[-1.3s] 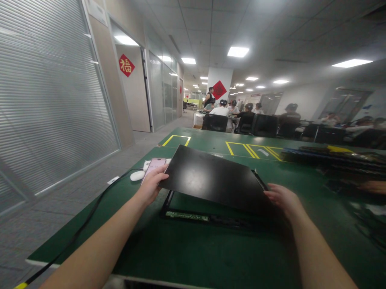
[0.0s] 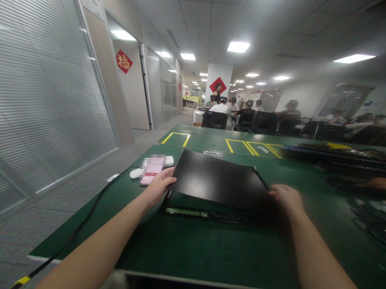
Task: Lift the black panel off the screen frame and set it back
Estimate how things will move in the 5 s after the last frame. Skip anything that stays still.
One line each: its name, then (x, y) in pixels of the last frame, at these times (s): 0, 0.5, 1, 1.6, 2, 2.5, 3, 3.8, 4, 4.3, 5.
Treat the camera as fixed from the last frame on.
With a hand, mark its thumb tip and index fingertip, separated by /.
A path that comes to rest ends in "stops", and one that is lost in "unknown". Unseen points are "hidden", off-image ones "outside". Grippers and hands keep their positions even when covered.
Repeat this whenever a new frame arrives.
left hand: (180, 180)/(182, 168) (181, 180)/(183, 170) (180, 181)/(183, 170) (180, 182)/(184, 171) (180, 182)/(184, 171) (180, 184)/(183, 172) (179, 184)/(182, 172) (181, 182)/(184, 171) (181, 180)/(183, 170) (180, 183)/(182, 174) (179, 187)/(178, 182)

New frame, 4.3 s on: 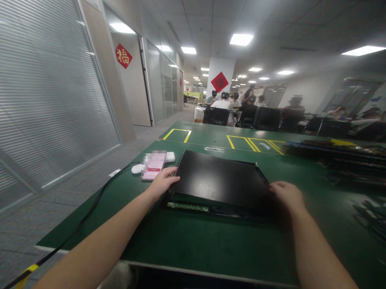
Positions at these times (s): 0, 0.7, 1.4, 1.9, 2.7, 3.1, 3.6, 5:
left hand: (182, 178)/(183, 169) (180, 182)/(179, 177) (180, 183)/(179, 178) (180, 183)/(179, 179) (181, 184)/(180, 175) (180, 200)/(187, 188) (180, 202)/(188, 189) (179, 199)/(184, 194)

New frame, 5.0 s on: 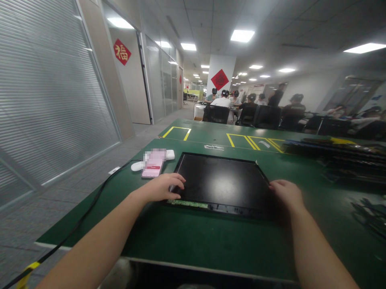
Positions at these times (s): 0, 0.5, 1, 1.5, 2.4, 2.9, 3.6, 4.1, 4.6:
left hand: (179, 197)/(183, 192) (179, 183)/(183, 178) (176, 181)/(184, 178) (171, 181)/(183, 179) (171, 182)/(181, 176) (171, 179)/(181, 174) (182, 176)/(177, 166) (181, 179)/(179, 166) (181, 176)/(181, 164)

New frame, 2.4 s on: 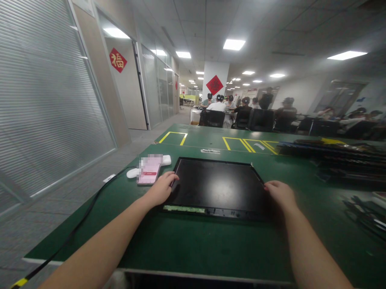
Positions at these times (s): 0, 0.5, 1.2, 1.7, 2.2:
left hand: (167, 187)/(178, 181) (168, 184)/(178, 179) (179, 181)/(174, 171) (178, 184)/(176, 171) (177, 181)/(177, 170)

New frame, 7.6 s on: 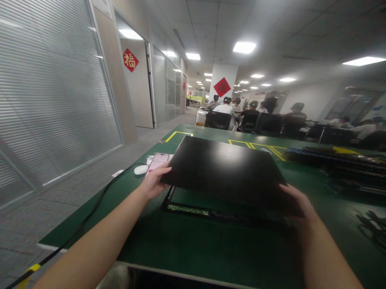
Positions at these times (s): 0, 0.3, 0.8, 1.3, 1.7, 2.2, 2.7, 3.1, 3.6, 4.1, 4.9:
black flat panel: (226, 169) (225, 163) (227, 171) (227, 175) stops
left hand: (173, 170)/(179, 161) (174, 172)/(179, 158) (184, 181)/(184, 168) (184, 186)/(186, 169) (186, 188)/(184, 169) (186, 188)/(184, 169) stops
right hand: (277, 187)/(272, 181) (271, 186)/(267, 177) (270, 185)/(268, 182) (268, 186)/(268, 184) (268, 186)/(267, 187) (268, 186)/(267, 187) unknown

